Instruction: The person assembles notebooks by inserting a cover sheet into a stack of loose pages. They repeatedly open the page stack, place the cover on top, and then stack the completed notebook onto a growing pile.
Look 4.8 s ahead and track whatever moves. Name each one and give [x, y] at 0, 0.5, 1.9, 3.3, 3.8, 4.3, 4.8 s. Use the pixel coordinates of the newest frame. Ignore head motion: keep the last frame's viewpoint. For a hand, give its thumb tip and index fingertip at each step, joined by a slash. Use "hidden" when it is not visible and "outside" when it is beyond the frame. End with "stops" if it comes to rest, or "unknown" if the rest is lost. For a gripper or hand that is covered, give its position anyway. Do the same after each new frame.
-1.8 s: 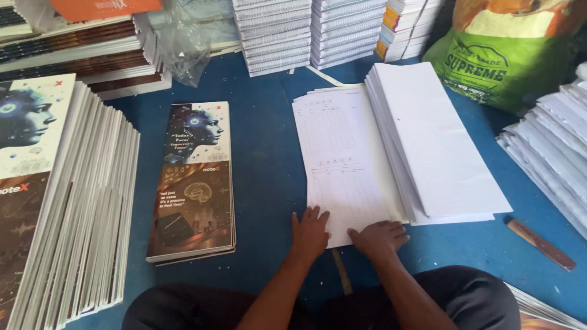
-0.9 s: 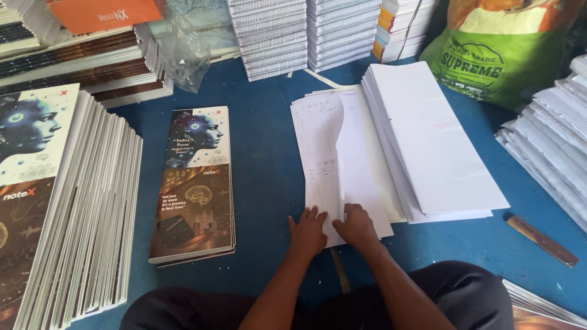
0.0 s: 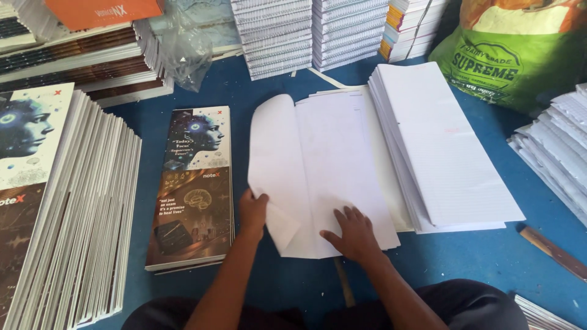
folded white index sheet: [312, 176] [308, 179] [309, 177] [309, 177] [304, 176] [301, 177] [299, 174]
folded bundle of ruled pages: [442, 139] [442, 139] [451, 137] [403, 159] [379, 158] [367, 161] [349, 170]
left hand: [267, 197]/[266, 191] [256, 215]/[246, 205] [399, 186]/[398, 191] [360, 208]/[356, 196] [266, 202]/[241, 192] [261, 201]/[240, 187] [289, 176]/[292, 155]
right hand: [322, 232]/[337, 208] [328, 239]/[338, 211] [408, 198]/[421, 188] [421, 169]/[422, 167] [397, 167]/[399, 159] [385, 171]/[388, 164] [366, 178]/[369, 171]

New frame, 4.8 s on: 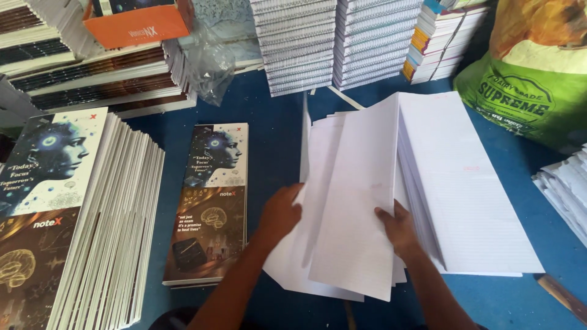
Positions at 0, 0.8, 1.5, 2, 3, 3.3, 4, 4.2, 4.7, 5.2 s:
folded white index sheet: [307, 206] [350, 199] [354, 180] [355, 171] [354, 168] [353, 169] [352, 161] [361, 151] [350, 143] [350, 202]
left hand: [298, 206]/[302, 184] [372, 215]/[371, 202] [316, 161]/[313, 144] [317, 152]/[309, 135] [315, 148]/[306, 131] [317, 153]/[318, 145] [325, 157]/[326, 154] [325, 156]/[329, 153] [319, 148]/[322, 146] [315, 233]/[315, 230]
right hand: [377, 210]/[379, 202] [373, 204]/[369, 194] [377, 199]/[373, 187] [378, 203]/[373, 196] [377, 205]/[370, 200] [376, 207]/[369, 202] [383, 197]/[370, 193] [405, 194]/[378, 186] [362, 215]/[365, 204] [362, 230]/[366, 226]

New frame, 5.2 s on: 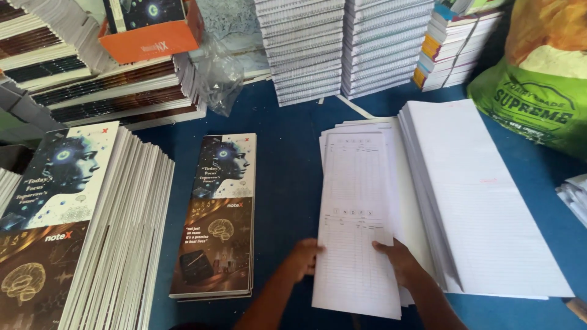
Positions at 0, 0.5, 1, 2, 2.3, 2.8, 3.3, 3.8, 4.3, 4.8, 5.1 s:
folded white index sheet: [358, 213] [352, 213] [354, 213] [358, 213] [374, 209] [400, 198] [373, 204] hidden hidden hidden hidden
printed noteX cover sheet: [220, 207] [220, 207] [220, 207] [260, 191] [297, 202] [307, 207] [325, 204] [359, 211] [361, 200] [353, 193] [353, 190]
left hand: [322, 244]/[322, 241] [323, 252]/[323, 248] [269, 232]/[243, 216] [276, 225]/[272, 232] [313, 233]/[312, 234] [332, 235]/[330, 241] [350, 238]/[346, 241] [398, 264]/[384, 264] [318, 186]/[315, 170] [308, 186]/[306, 168] [307, 182]/[305, 163]
right hand: [370, 242]/[375, 237] [368, 238]/[371, 244] [370, 238]/[376, 229] [374, 235]/[379, 224] [393, 233]/[395, 221] [422, 229]/[427, 218] [377, 227]/[380, 217] [393, 221]/[387, 212] [389, 223]/[383, 219] [377, 236]/[373, 230] [378, 238]/[375, 232]

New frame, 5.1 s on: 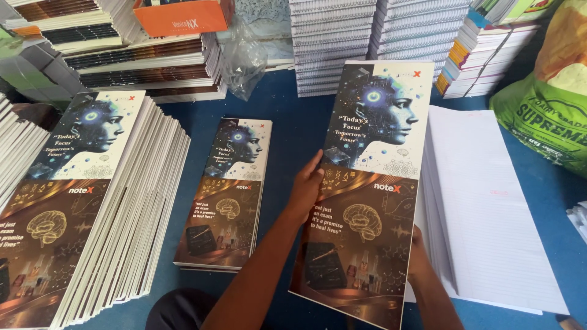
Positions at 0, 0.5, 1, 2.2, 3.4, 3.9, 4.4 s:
printed noteX cover sheet: [367, 183] [368, 182] [367, 182] [364, 183] [343, 212] [270, 168] [127, 175]
left hand: [322, 170]/[322, 152] [322, 168]/[322, 150] [328, 173]/[319, 151] [332, 179]/[329, 160] [314, 229]/[315, 210] [227, 177]/[231, 155] [52, 192]/[57, 166]
right hand: [384, 235]/[383, 228] [386, 233]/[384, 228] [386, 239]/[385, 235] [409, 214]/[405, 200] [366, 234]/[367, 233] [294, 190]/[294, 183] [132, 202]/[137, 185]

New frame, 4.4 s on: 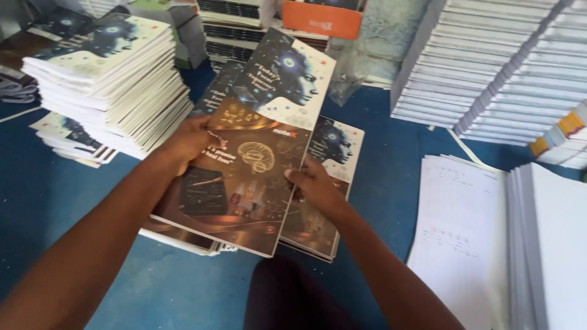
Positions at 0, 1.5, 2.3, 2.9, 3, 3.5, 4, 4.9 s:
printed noteX cover sheet: [255, 147] [227, 157] [213, 150] [211, 129] stops
left hand: [225, 144]/[228, 124] [189, 154]/[178, 151] [213, 153]/[207, 136] [405, 205]/[408, 184] [419, 232]/[420, 212] [434, 303]/[438, 275] [434, 306]/[438, 278] [448, 260]/[436, 250]
right hand: [287, 173]/[287, 159] [238, 181]/[254, 172] [328, 198]/[332, 177] [458, 299]/[478, 288] [454, 307]/[484, 298] [444, 307]/[492, 313] [447, 302]/[485, 290] [440, 287]/[439, 275]

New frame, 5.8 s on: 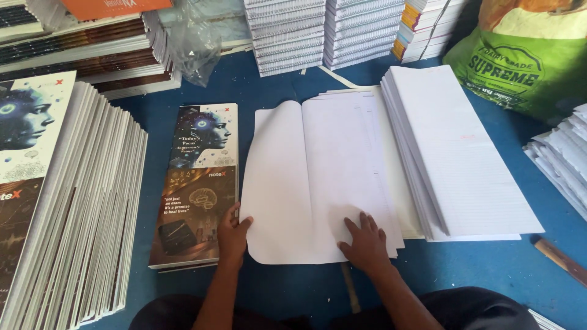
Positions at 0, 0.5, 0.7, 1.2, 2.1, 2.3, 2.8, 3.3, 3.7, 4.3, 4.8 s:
folded bundle of ruled pages: [459, 147] [459, 147] [459, 147] [459, 147] [449, 153] [431, 155] [422, 156] [404, 166] [400, 174] [376, 164] [355, 177]
left hand: [251, 220]/[242, 205] [255, 227]/[252, 209] [257, 226]/[248, 210] [287, 231]/[285, 215] [402, 203]/[396, 201] [398, 181]/[408, 195] [413, 201]/[410, 196] [380, 206]/[378, 200] [363, 217]/[359, 211] [279, 221]/[246, 213] [262, 219]/[252, 206]
right hand: [341, 244]/[348, 217] [343, 244]/[357, 217] [344, 245]/[357, 218] [364, 226]/[375, 205] [435, 210]/[443, 195] [406, 202]/[415, 188] [429, 196]/[444, 189] [444, 190]/[449, 198] [427, 186]/[428, 184] [403, 171]/[406, 159] [378, 186]/[382, 176]

